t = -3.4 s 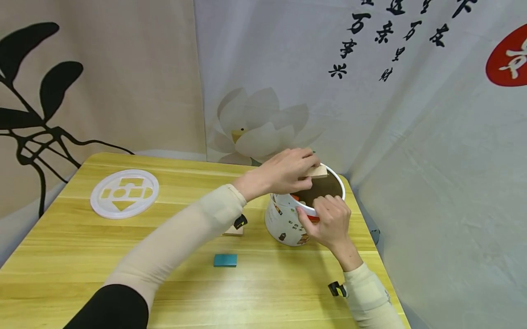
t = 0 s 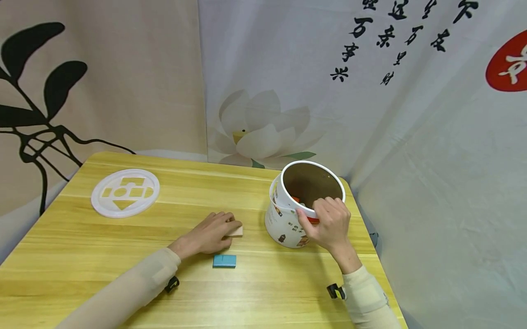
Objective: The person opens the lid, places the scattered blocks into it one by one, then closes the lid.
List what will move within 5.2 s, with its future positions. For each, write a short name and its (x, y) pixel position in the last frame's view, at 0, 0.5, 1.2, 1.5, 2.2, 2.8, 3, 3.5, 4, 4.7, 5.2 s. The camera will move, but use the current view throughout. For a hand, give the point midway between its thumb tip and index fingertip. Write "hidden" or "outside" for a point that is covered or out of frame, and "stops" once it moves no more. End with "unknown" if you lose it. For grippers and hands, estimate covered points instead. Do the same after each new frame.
plain wooden block: (235, 231) (234, 232) (240, 216) (245, 204) (273, 176) (306, 176) (312, 178) hidden hidden hidden hidden
left hand: (233, 231) (232, 231) (238, 217) (244, 204) (271, 175) (303, 176) (311, 178) (320, 183) (306, 191) (263, 213) (236, 241)

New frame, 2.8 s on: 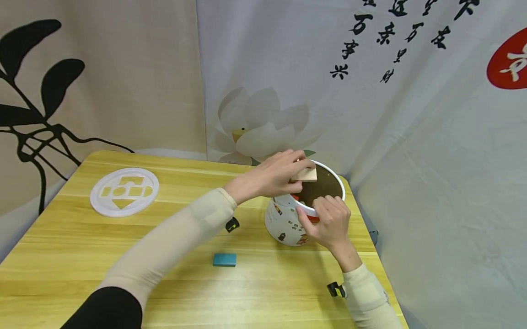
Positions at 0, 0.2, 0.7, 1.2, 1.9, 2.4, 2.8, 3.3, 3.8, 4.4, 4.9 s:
blue rectangular block: (225, 260) (225, 260) (225, 260) (225, 260) (225, 260) (225, 260) (225, 260) (225, 260) (225, 260) (235, 235) (254, 196)
left hand: (302, 175) (310, 177) (320, 181) (305, 190) (262, 211) (236, 240) (230, 254) (224, 258) (222, 259) (232, 237) (250, 200)

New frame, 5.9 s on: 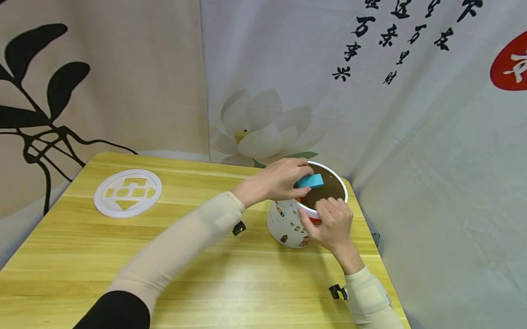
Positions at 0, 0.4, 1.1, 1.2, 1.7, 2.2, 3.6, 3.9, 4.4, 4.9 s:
white shape-sorter lid: (128, 193) (128, 193) (128, 193) (128, 193) (128, 193) (128, 193) (128, 195) (144, 180) (207, 152) (273, 152)
left hand: (308, 183) (314, 182) (280, 184) (268, 185) (208, 193) (151, 200) (140, 210) (155, 198) (211, 175) (271, 178)

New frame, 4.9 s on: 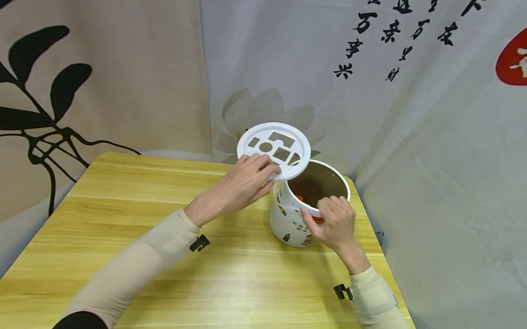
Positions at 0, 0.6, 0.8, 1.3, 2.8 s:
white shape-sorter lid: (273, 151) (312, 170) (321, 177) (319, 183) (318, 183)
left hand: (273, 177) (308, 194) (316, 200) (316, 207) (299, 179)
right hand: (311, 214) (343, 196) (348, 193) (340, 191) (334, 189)

